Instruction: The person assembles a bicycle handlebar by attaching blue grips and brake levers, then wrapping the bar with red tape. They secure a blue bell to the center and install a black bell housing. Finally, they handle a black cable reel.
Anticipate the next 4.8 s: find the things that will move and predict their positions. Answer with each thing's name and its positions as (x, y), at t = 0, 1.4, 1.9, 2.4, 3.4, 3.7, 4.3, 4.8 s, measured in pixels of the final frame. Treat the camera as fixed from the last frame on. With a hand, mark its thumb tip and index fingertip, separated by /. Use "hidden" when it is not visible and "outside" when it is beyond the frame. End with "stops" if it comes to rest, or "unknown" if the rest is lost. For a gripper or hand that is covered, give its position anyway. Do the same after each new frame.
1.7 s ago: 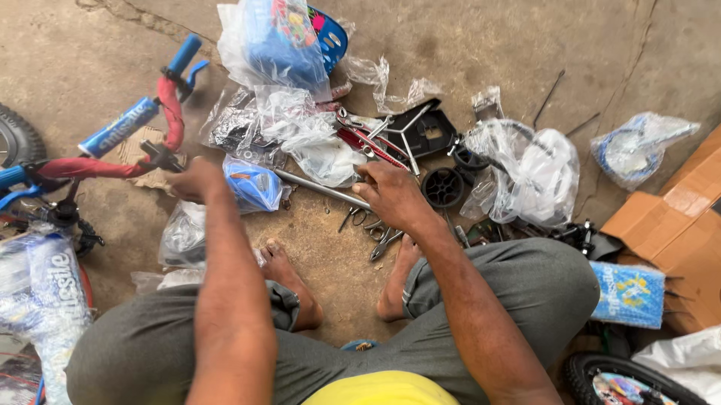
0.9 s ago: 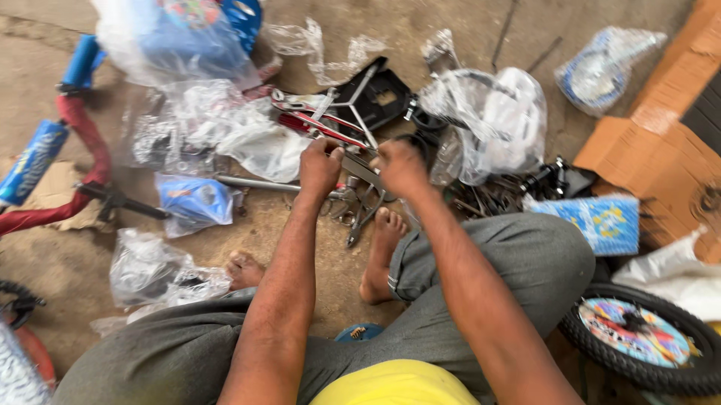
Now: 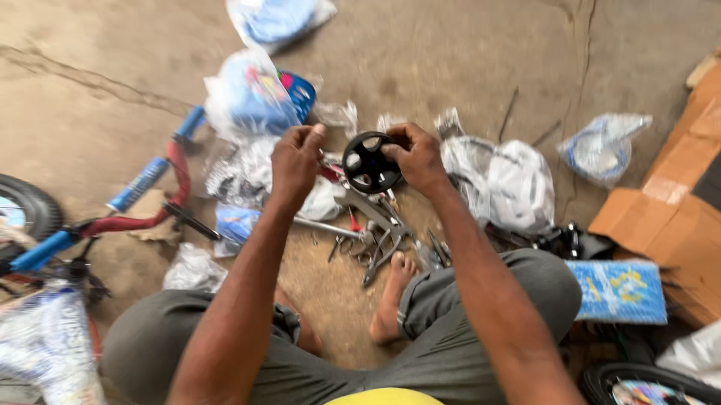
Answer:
black plastic training wheel: (372, 163) (330, 209) (332, 207) (324, 208) (337, 177) (333, 184) (332, 183) (329, 190)
blue star-shaped hub cap: hidden (350, 211) (352, 209) (345, 206) (351, 183) (348, 190) (348, 191) (345, 195)
left hand: (319, 131)/(321, 135) (328, 186)/(351, 166) (322, 181)/(347, 161) (311, 170)/(343, 163) (321, 183)/(344, 163) (329, 188)/(345, 170) (329, 182)/(340, 159) (325, 172)/(343, 172)
right hand: (385, 148)/(389, 130) (337, 234)/(345, 192) (342, 222)/(349, 193) (339, 222)/(345, 191) (339, 206)/(347, 165) (334, 213)/(348, 171) (333, 207)/(350, 176) (338, 217)/(339, 177)

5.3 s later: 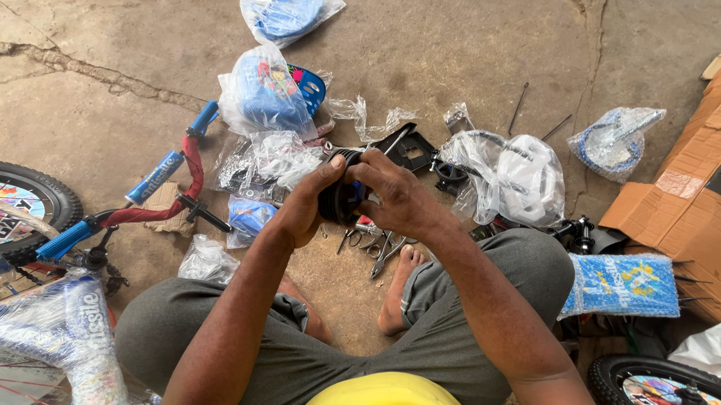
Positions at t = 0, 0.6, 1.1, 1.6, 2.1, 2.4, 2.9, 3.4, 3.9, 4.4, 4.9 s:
black plastic training wheel: (341, 189) (330, 192) (329, 196) (326, 163) (317, 151) (308, 147) (306, 144) (306, 154) (308, 148) (292, 127) (294, 137)
blue star-shaped hub cap: (357, 191) (343, 198) (348, 198) (338, 163) (325, 152) (319, 151) (321, 147) (321, 155) (326, 152) (309, 121) (311, 129)
red-handled screwdriver: hidden hidden hidden hidden hidden hidden hidden (362, 179) (378, 189) (370, 179) (381, 239)
left hand: (333, 159)/(355, 175) (322, 159)/(345, 175) (321, 159)/(346, 170) (308, 137)/(334, 134) (270, 133)/(300, 112) (263, 131)/(290, 111) (264, 128)/(289, 107) (267, 135)/(290, 115) (268, 129)/(293, 110) (243, 117)/(279, 97) (258, 133)/(272, 90)
right hand: (352, 209)/(344, 177) (346, 208)/(338, 176) (347, 215)/(326, 165) (358, 186)/(353, 148) (361, 216)/(362, 215) (363, 214)/(368, 214) (362, 204)/(364, 208) (363, 183)/(366, 176) (384, 200)/(383, 188) (392, 185)/(392, 177) (374, 219)/(361, 212)

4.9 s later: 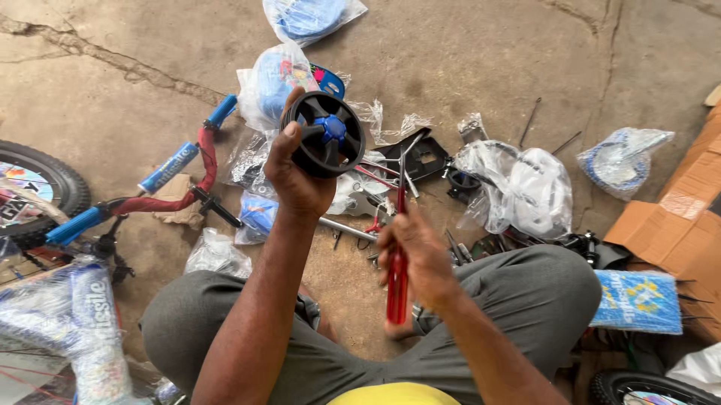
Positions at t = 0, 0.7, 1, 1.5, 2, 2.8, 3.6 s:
black plastic training wheel: (324, 134) (323, 137) (322, 138) (334, 142) (360, 195) (357, 221) hidden
black plastic training wheel: (463, 179) (463, 179) (463, 179) (463, 179) (463, 179) (465, 184) (370, 148)
blue star-shaped hub cap: (332, 128) (329, 140) (327, 140) (430, 137) (383, 119) stops
red-handled screwdriver: (399, 242) (371, 194) (364, 194) (398, 200) (392, 220) (450, 181) (389, 208)
left hand: (288, 128)/(302, 87) (299, 127)/(305, 92) (298, 129)/(301, 101) (317, 129)/(321, 98) (348, 191)/(336, 167) (360, 178)/(344, 160) (334, 146)/(362, 141)
right hand: (393, 221)/(379, 214) (376, 213)/(372, 189) (363, 214)/(367, 187) (390, 186)/(389, 178) (374, 191)/(377, 201) (446, 189)/(452, 189) (388, 203)/(373, 205)

